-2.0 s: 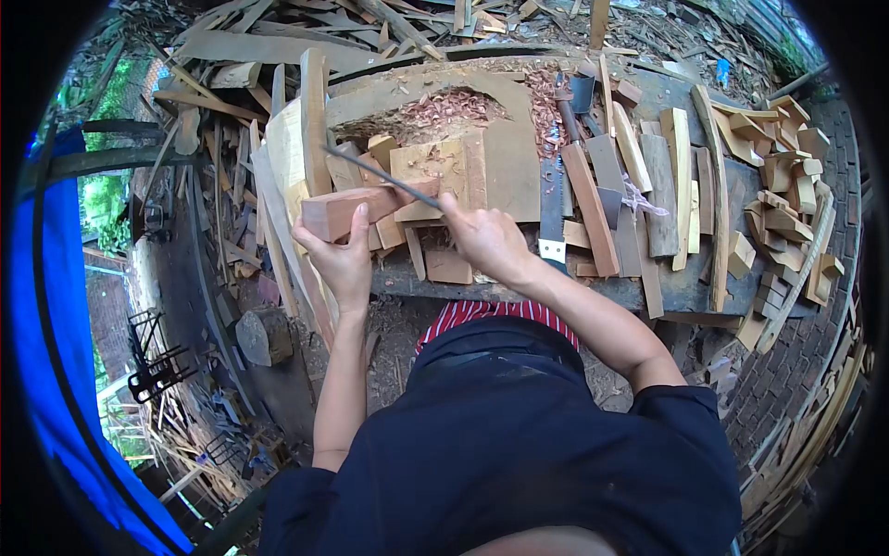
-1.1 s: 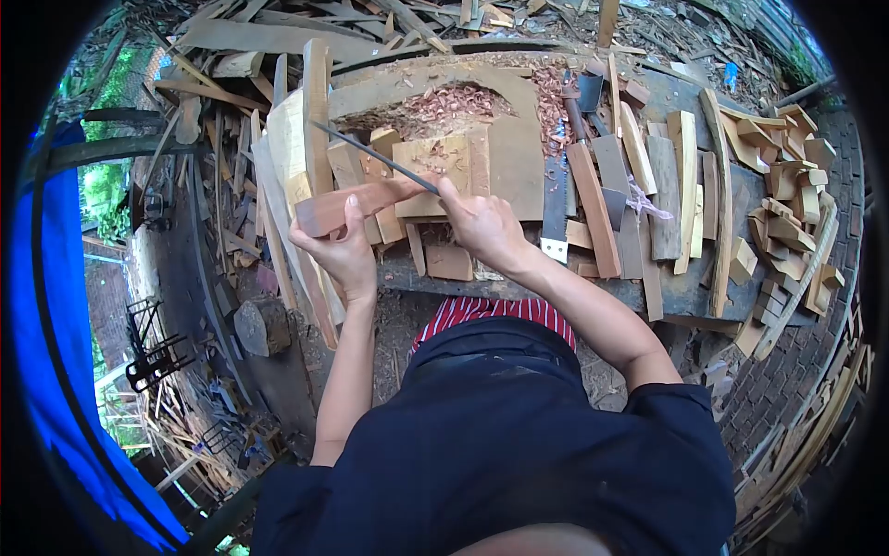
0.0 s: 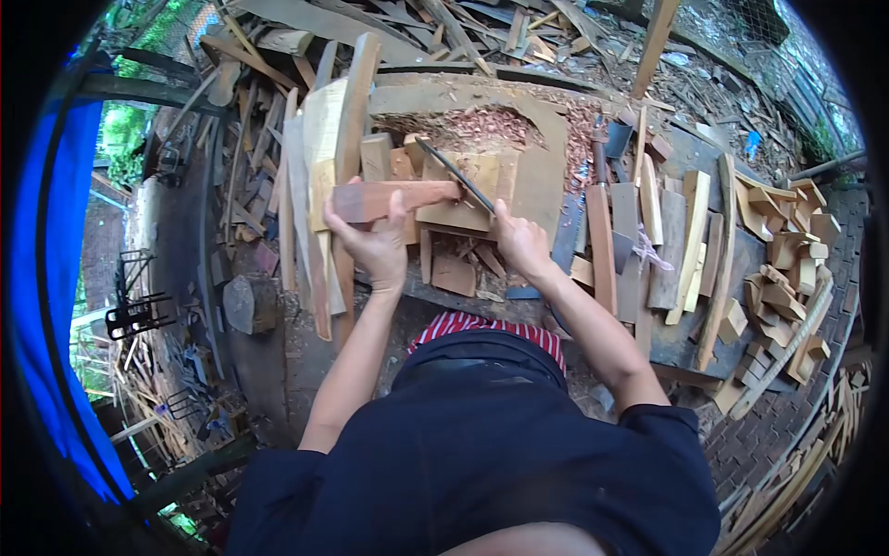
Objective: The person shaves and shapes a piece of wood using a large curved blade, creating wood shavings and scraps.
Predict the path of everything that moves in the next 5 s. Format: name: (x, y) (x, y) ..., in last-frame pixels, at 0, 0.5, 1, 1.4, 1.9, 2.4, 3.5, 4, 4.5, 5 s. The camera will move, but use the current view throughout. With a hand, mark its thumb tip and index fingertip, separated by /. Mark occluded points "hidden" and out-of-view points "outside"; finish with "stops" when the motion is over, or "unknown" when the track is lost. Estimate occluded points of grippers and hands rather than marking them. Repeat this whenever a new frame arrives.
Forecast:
tapered reddish wood piece: (396, 196) (402, 188) (403, 173) (392, 176) (390, 188) (385, 190) (390, 188) (401, 189) (411, 189) (420, 192)
large curved dark blade: (465, 183) (469, 184) (467, 181) (468, 162) (429, 161) (437, 177) (357, 130) (380, 114) (412, 122) (413, 126)
left hand: (403, 195)/(335, 188) (397, 202)/(359, 172) (385, 171)/(357, 128) (368, 181)/(316, 135) (389, 201)/(343, 160) (389, 208)/(346, 179) (411, 205)/(362, 174) (421, 209)/(369, 175) (423, 212)/(372, 173) (429, 218)/(379, 180)
right hand: (501, 222)/(501, 206) (501, 219)/(502, 208) (498, 221)/(505, 215) (493, 204)/(499, 203) (467, 212)/(473, 201) (478, 230)/(478, 215) (429, 209)/(437, 178) (445, 201)/(457, 175) (466, 206)/(478, 173) (468, 204)/(479, 180)

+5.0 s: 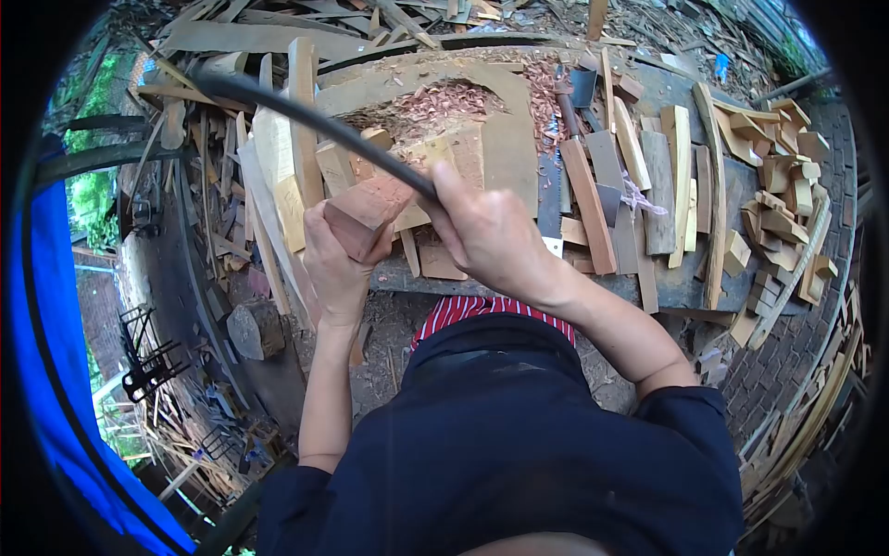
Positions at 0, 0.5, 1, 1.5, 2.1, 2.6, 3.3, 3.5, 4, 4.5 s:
large curved dark blade: (347, 139) (357, 145) (375, 156) (374, 162) (395, 176) (430, 163) (337, 132) (419, 168) (395, 182) (415, 167)
left hand: (394, 225)/(331, 200) (391, 238)/(334, 216) (391, 246)/(335, 225) (389, 247)/(332, 218) (379, 240)/(326, 215) (375, 240)/(323, 212) (380, 235)/(331, 200) (378, 241)/(323, 208) (369, 245)/(315, 213) (373, 245)/(322, 209)
right hand: (428, 208)/(435, 179) (427, 206)/(436, 183) (445, 224)/(446, 201) (445, 216)/(443, 192) (439, 209)/(445, 193) (478, 195)/(474, 184) (419, 193)/(426, 175) (470, 198)/(469, 188) (448, 209)/(448, 194) (469, 195)/(459, 183)

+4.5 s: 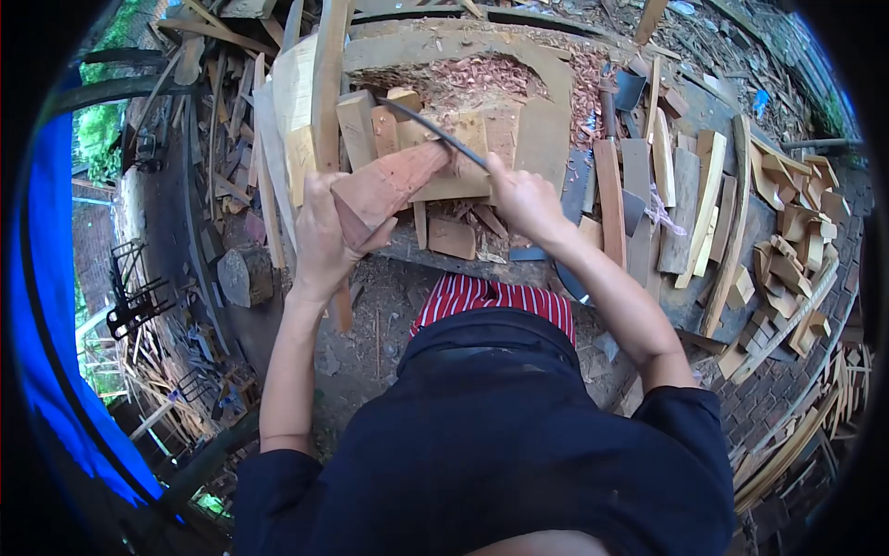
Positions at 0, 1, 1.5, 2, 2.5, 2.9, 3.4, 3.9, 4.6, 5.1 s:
tapered reddish wood piece: (392, 182) (397, 175) (395, 180) (387, 184) (398, 178) (414, 179) (416, 186) (414, 189) (414, 187) (407, 181)
large curved dark blade: (447, 138) (400, 165) (391, 161) (446, 150) (459, 156) (417, 126) (422, 152) (426, 150) (413, 123) (436, 132)
left hand: (392, 217)/(342, 169) (401, 206)/(340, 169) (401, 201)/(346, 168) (399, 205)/(337, 166) (403, 205)/(353, 161) (407, 211)/(371, 166) (404, 211)/(375, 168) (398, 222)/(377, 175) (394, 226)/(381, 174) (398, 215)/(365, 166)
right hand: (499, 178)/(491, 163) (468, 220)/(472, 197) (465, 208)/(465, 184) (487, 191)/(490, 173) (497, 195)/(503, 178) (482, 191)/(487, 170) (479, 198)/(482, 177) (488, 189)/(489, 169) (476, 173)/(476, 154) (484, 178)/(486, 158)

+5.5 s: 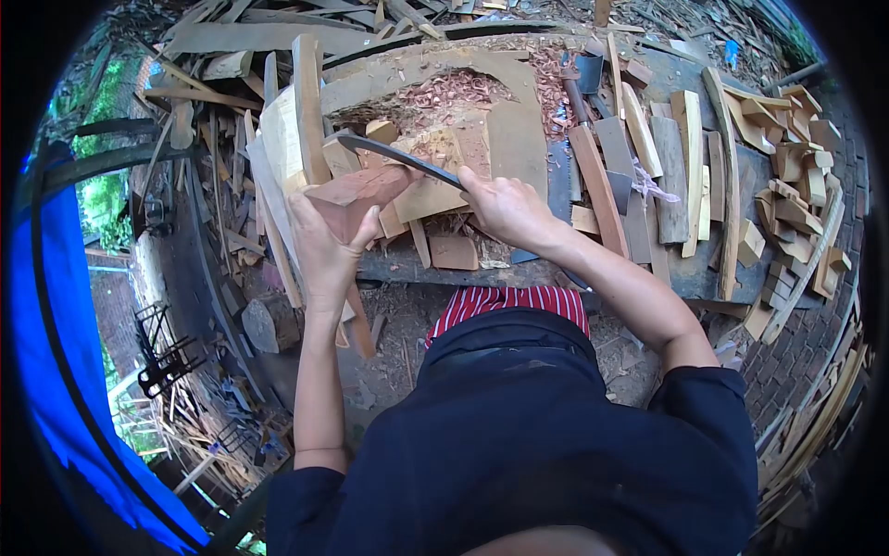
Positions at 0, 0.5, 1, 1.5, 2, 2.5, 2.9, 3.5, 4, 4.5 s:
tapered reddish wood piece: (364, 190) (366, 194) (365, 193) (366, 193) (362, 186) (353, 180) (351, 178) (351, 178) (351, 181) (359, 173)
large curved dark blade: (418, 164) (370, 181) (366, 177) (412, 157) (422, 150) (386, 145) (439, 153) (353, 154) (393, 135) (387, 141)
left hand: (377, 209)/(319, 189) (379, 221)/(321, 195) (378, 220)/(322, 196) (374, 217)/(317, 195) (365, 210)/(310, 195) (345, 186)/(294, 183) (335, 182)/(285, 185) (337, 177)/(284, 189) (346, 209)/(290, 198) (358, 194)/(306, 182)
right hand: (464, 195)/(466, 178) (431, 210)/(434, 188) (437, 210)/(433, 192) (468, 190)/(464, 173) (471, 193)/(475, 178) (447, 184)/(443, 164) (484, 184)/(472, 164) (416, 182)/(414, 164) (448, 174)/(448, 158) (443, 181)/(443, 163)

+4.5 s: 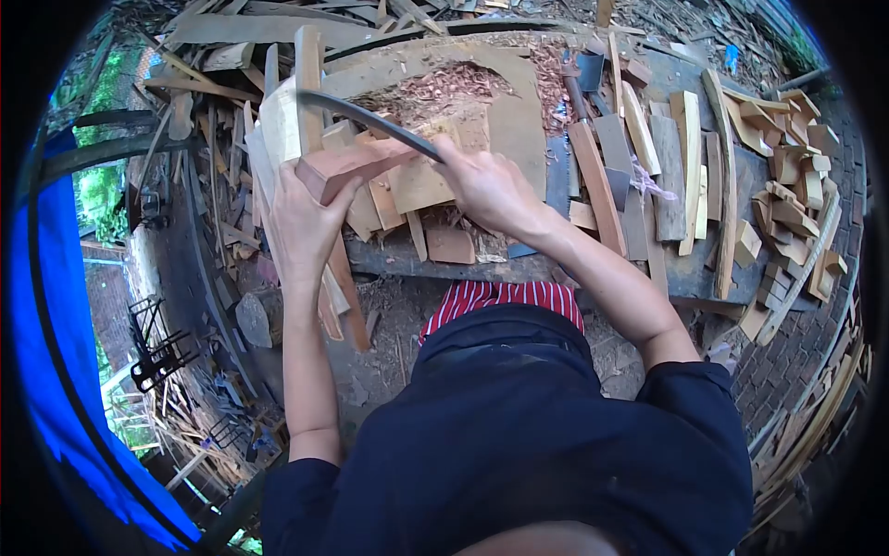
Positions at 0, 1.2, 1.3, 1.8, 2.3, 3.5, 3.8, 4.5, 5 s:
tapered reddish wood piece: (360, 160) (359, 167) (357, 170) (356, 169) (354, 173) (364, 156) (362, 159) (355, 170) (366, 198)
large curved dark blade: (389, 128) (329, 131) (361, 153) (427, 138) (415, 136) (348, 74) (385, 129) (297, 115) (434, 116)
left hand: (358, 181)/(306, 167) (359, 190)/(307, 172) (354, 188)/(303, 173) (351, 190)/(303, 179) (352, 198)/(308, 184) (359, 171)/(304, 166) (359, 171)/(305, 168) (352, 189)/(303, 182) (360, 229)/(328, 206)
right hand: (444, 169)/(444, 151) (429, 176)/(413, 150) (425, 176)/(421, 157) (473, 160)/(467, 145) (467, 162)/(472, 149) (417, 156)/(423, 131) (435, 176)/(436, 156) (412, 173)/(413, 148) (494, 155)/(493, 133)

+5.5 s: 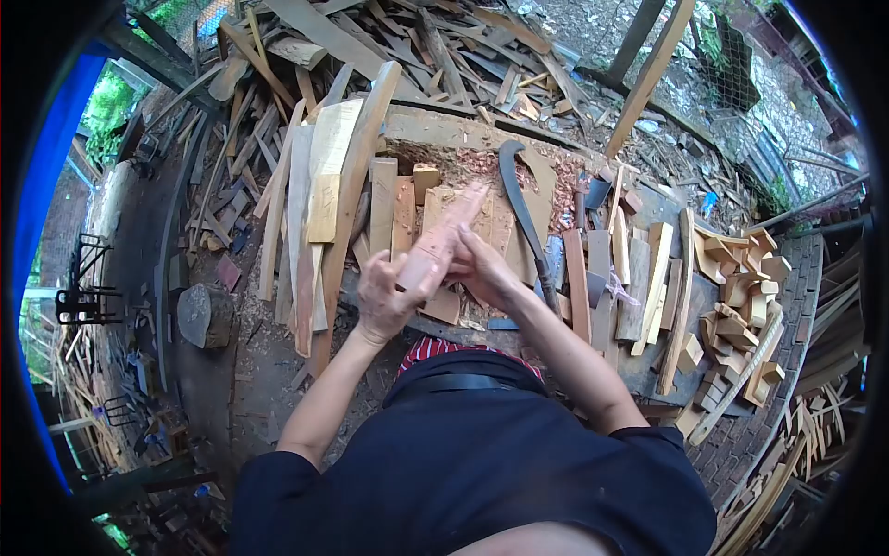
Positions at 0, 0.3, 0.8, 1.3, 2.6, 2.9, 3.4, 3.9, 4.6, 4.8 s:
tapered reddish wood piece: (442, 240) (445, 202) (431, 184) (445, 200) (469, 212) (455, 212) stops
large curved dark blade: (526, 222) (526, 222) (530, 220) (535, 228) (506, 210) (508, 173) (517, 162) (519, 160) (489, 215) (504, 194)
left hand: (417, 286)/(434, 269) (419, 281)/(379, 223) (454, 177)/(445, 176) (448, 184)/(443, 168) (460, 219)/(449, 190) (456, 223)/(439, 194) (457, 222)/(440, 195) (454, 220)/(438, 192) (458, 221)/(441, 194) (450, 219)/(434, 191)
right hand: (455, 231)/(442, 236) (451, 219)/(449, 176) (554, 246)/(550, 239) (557, 303)/(557, 298) (512, 262)/(512, 234) (510, 253)/(511, 210) (526, 239)/(521, 194) (534, 237)/(532, 191) (516, 256)/(505, 231) (529, 239)/(514, 214)

